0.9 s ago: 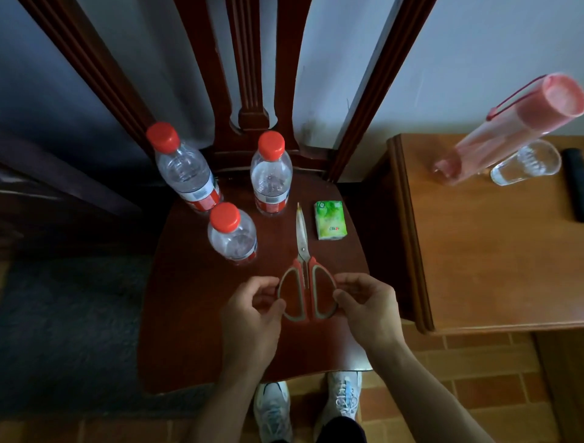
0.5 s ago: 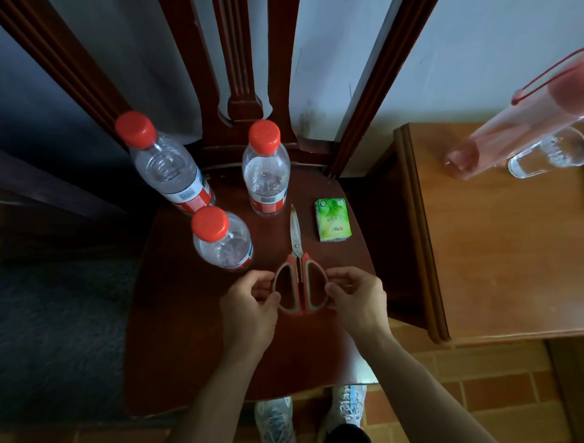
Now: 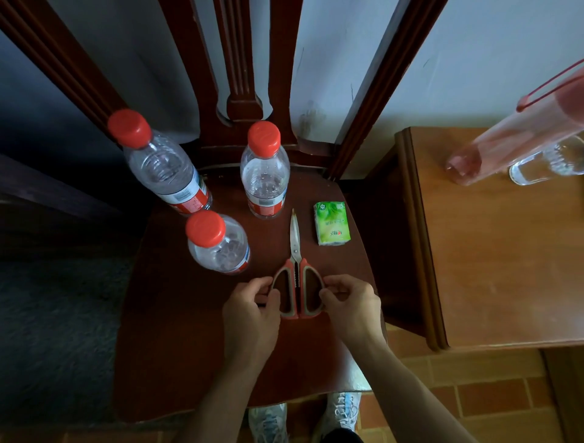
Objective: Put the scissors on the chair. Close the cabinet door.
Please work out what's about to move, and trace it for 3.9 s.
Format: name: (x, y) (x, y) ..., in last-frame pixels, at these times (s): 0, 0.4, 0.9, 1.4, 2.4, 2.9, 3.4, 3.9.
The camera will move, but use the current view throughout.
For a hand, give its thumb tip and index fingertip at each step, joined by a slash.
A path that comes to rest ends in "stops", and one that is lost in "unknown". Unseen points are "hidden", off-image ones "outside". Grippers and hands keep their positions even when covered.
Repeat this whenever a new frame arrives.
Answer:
left hand: (273, 287)/(271, 274) (274, 282)/(271, 271) (286, 245)/(311, 253) unknown
right hand: (325, 290)/(323, 282) (327, 277)/(323, 275) (432, 248)/(362, 248) unknown

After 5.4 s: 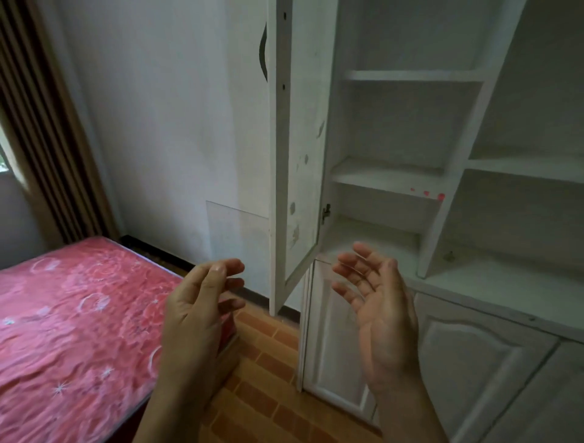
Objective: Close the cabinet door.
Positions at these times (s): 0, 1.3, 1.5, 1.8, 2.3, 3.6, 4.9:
white glass-paneled cabinet door: (299, 137) (299, 137) (303, 107) (305, 110) (336, 109) (390, 98) (383, 98)
left hand: (215, 264)/(241, 263) (260, 111)/(266, 103) (263, 77)/(268, 69) (269, 74)/(274, 65) (313, 78)/(312, 65) (464, 107)/(476, 78) (466, 113)/(477, 80)
right hand: (390, 257)/(354, 248) (262, 122)/(279, 95) (262, 114)/(281, 83) (266, 113)/(285, 83) (313, 121)/(329, 87) (472, 126)/(487, 105) (475, 125)/(484, 114)

